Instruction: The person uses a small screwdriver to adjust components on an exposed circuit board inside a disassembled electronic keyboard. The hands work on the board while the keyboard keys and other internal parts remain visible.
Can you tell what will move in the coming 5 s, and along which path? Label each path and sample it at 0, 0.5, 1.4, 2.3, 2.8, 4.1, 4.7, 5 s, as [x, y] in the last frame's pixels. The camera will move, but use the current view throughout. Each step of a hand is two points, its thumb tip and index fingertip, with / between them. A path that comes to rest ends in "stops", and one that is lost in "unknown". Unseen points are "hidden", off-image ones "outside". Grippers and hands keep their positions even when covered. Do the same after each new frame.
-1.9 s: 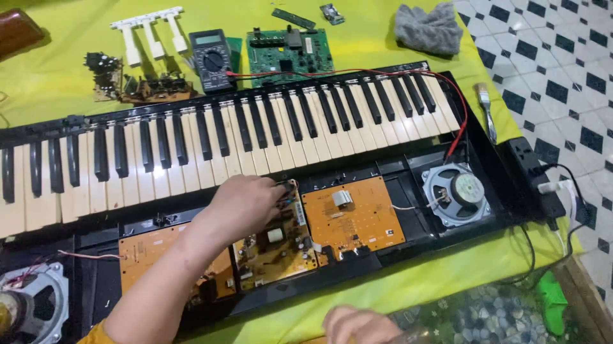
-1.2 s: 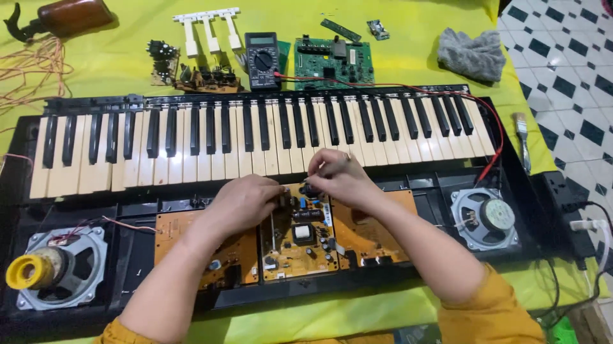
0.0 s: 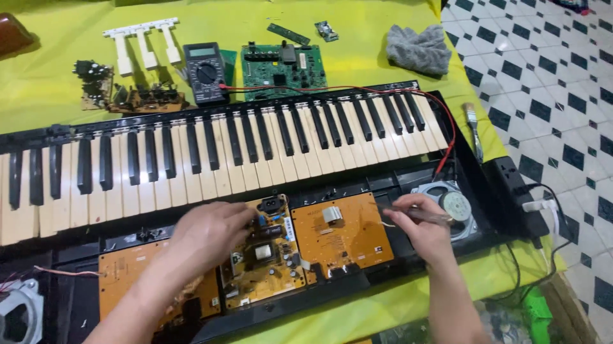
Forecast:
small clear-handled screwdriver: [417, 214] [400, 224] [393, 232] [380, 228] [380, 230] [371, 243] [365, 250] [370, 249]
left hand: [248, 237]/[256, 217] [322, 304]/[322, 251] stops
right hand: [387, 215]/[393, 208] [391, 221]/[392, 222] [382, 227]/[382, 225] [370, 225]/[370, 224] [369, 226]/[368, 226] [363, 242]/[365, 240] [354, 252]/[356, 248] [357, 252]/[358, 250]

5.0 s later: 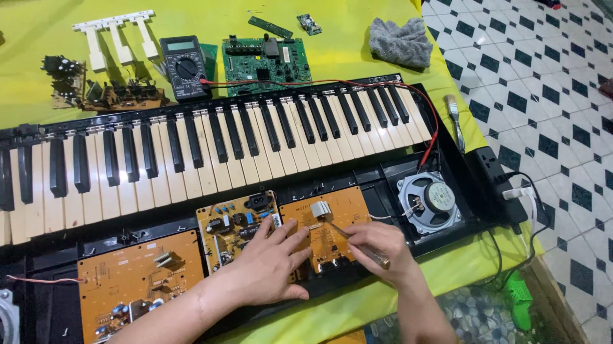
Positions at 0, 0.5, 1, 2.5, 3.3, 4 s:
small clear-handled screwdriver: [358, 244] [359, 245] [357, 245] [342, 250] stops
right hand: [346, 247]/[347, 245] [345, 250]/[347, 248] [346, 246]/[348, 245] [329, 253]/[330, 252] stops

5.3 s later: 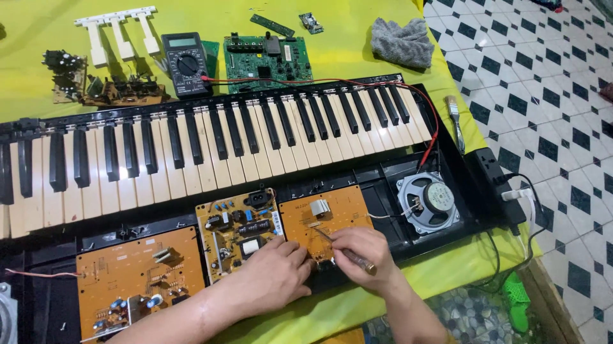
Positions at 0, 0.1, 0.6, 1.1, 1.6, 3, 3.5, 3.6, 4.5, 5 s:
right hand: [334, 248]/[334, 249] [336, 246]/[336, 247] [336, 246]/[337, 246] [340, 245]/[339, 246] [334, 253]/[333, 251] [345, 243]/[345, 245] [342, 248]/[343, 250] [339, 251]/[340, 253] [336, 259]/[338, 259] [342, 255]/[343, 257]

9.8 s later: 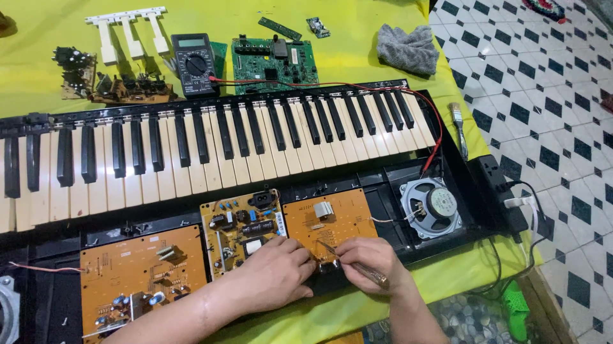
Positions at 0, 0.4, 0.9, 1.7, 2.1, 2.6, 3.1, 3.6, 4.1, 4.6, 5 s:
small clear-handled screwdriver: [353, 263] [356, 261] [354, 261] [363, 258] [358, 261] [365, 251] [364, 250] [362, 243] [367, 242] [369, 250] [365, 245]
right hand: [339, 264]/[341, 264] [340, 263]/[343, 264] [340, 264]/[342, 262] [351, 256]/[353, 259] [350, 257]/[351, 261] [355, 247]/[352, 248] [354, 245]/[354, 248] [350, 240]/[356, 241] [352, 236]/[360, 240] [356, 242]/[364, 251] [350, 240]/[359, 245]

